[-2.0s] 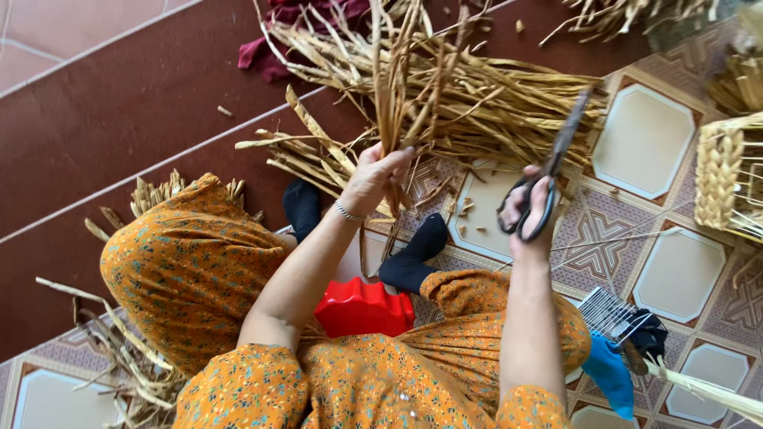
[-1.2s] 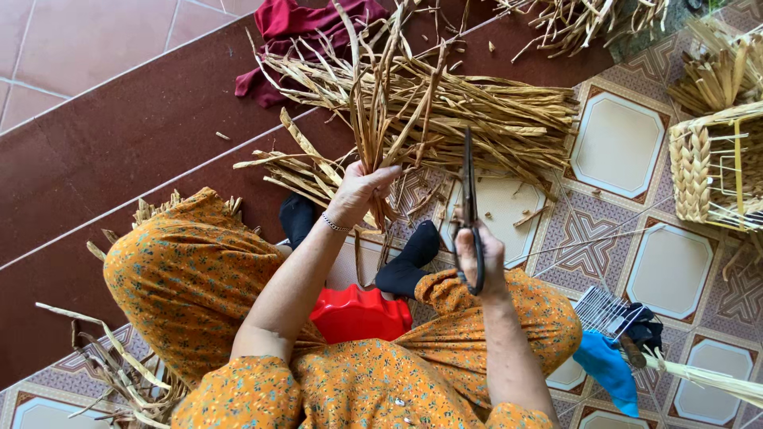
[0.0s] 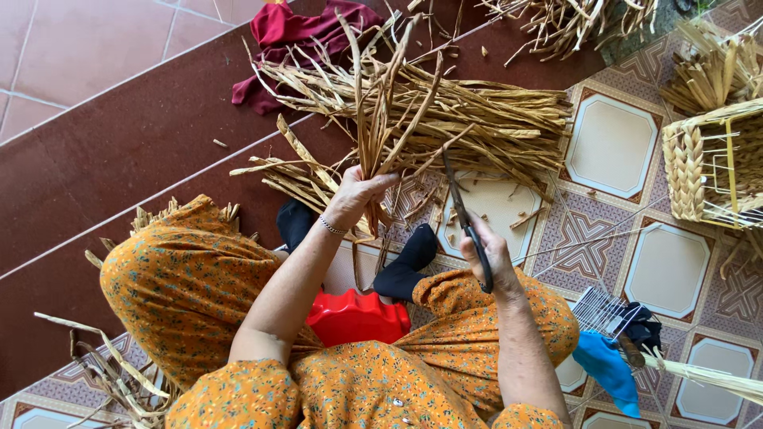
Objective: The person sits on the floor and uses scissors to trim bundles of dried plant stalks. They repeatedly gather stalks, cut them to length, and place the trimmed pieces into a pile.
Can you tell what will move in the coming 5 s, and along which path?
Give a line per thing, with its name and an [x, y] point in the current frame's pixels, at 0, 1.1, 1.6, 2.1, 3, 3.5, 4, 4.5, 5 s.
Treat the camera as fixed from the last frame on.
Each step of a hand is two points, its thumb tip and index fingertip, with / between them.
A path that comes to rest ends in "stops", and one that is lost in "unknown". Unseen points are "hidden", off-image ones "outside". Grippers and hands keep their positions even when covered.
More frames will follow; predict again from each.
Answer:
large black-handled scissors: [465, 220] [490, 202] [449, 223] [463, 211] [481, 201] [486, 212] [486, 221] [497, 221] [453, 228]
bundle of dried stalks: [371, 164] [382, 166] [395, 166] [393, 173] [392, 179] [392, 182] [396, 184] [390, 181] [397, 183]
left hand: [395, 178]/[391, 179] [391, 171]/[402, 172] [395, 177]/[404, 168] [395, 182]/[406, 183] [396, 190]/[402, 197] [397, 191]/[406, 185] [399, 195]/[407, 195] [396, 187]/[404, 186] [404, 191]/[411, 188]
right hand: [463, 240]/[465, 208] [486, 231]/[468, 206] [483, 239]/[433, 221] [471, 231]/[449, 212] [482, 226]/[467, 206] [476, 243]/[491, 203] [466, 239]/[486, 206] [488, 254]/[483, 219] [440, 252]/[461, 212]

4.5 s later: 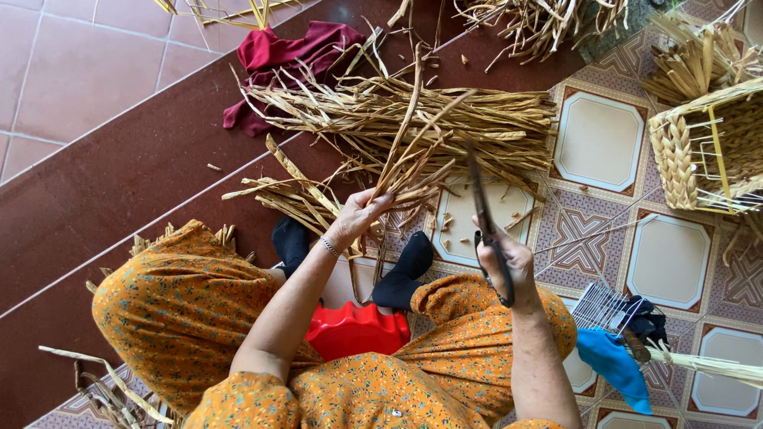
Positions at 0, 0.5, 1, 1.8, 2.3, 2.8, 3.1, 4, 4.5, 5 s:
large black-handled scissors: [486, 223] [444, 232] [491, 191] [492, 191] [495, 174] [496, 187] [502, 189] [497, 183] [496, 183] [496, 196]
bundle of dried stalks: [381, 191] [389, 193] [394, 205] [386, 195] [391, 194] [310, 108] [254, 102] [101, 167] [160, 405] [199, 368]
left hand: [387, 197]/[396, 195] [396, 200]/[404, 196] [401, 213]/[405, 200] [392, 203]/[399, 197] [399, 207]/[403, 198] [328, 80]/[335, 93] [266, 40]/[274, 56] outside outside outside
right hand: [478, 255]/[473, 222] [433, 257]/[451, 217] [483, 219]/[493, 182] [504, 209]/[485, 199] [499, 187]/[479, 184] [500, 188]/[484, 199] [506, 191]/[488, 195] [522, 185]/[478, 184] [513, 171]/[482, 186] [487, 188]/[487, 202]

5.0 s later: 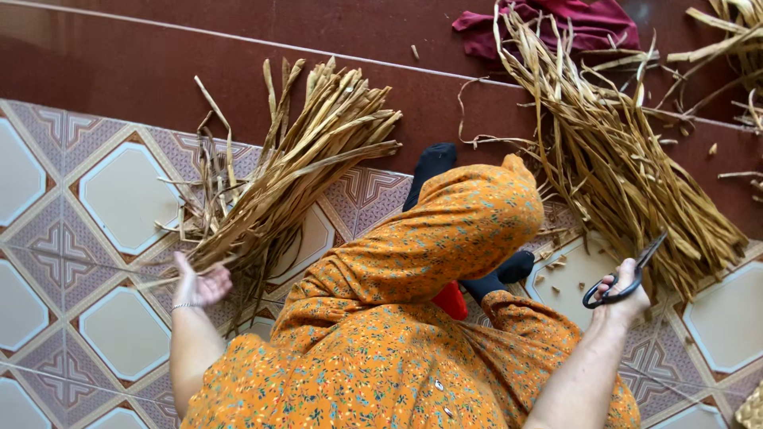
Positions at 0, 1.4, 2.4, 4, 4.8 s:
large black-handled scissors: [632, 271] [579, 270] stops
small bunch of dried stalks: hidden [520, 161] [621, 226] [550, 80] outside
left hand: [174, 241]/[219, 260] [505, 179]/[516, 172] [532, 221]/[551, 212] outside outside
right hand: [633, 257]/[618, 268] [548, 261]/[579, 280] [607, 233]/[598, 218] [497, 230]/[500, 225] [466, 201]/[479, 215]

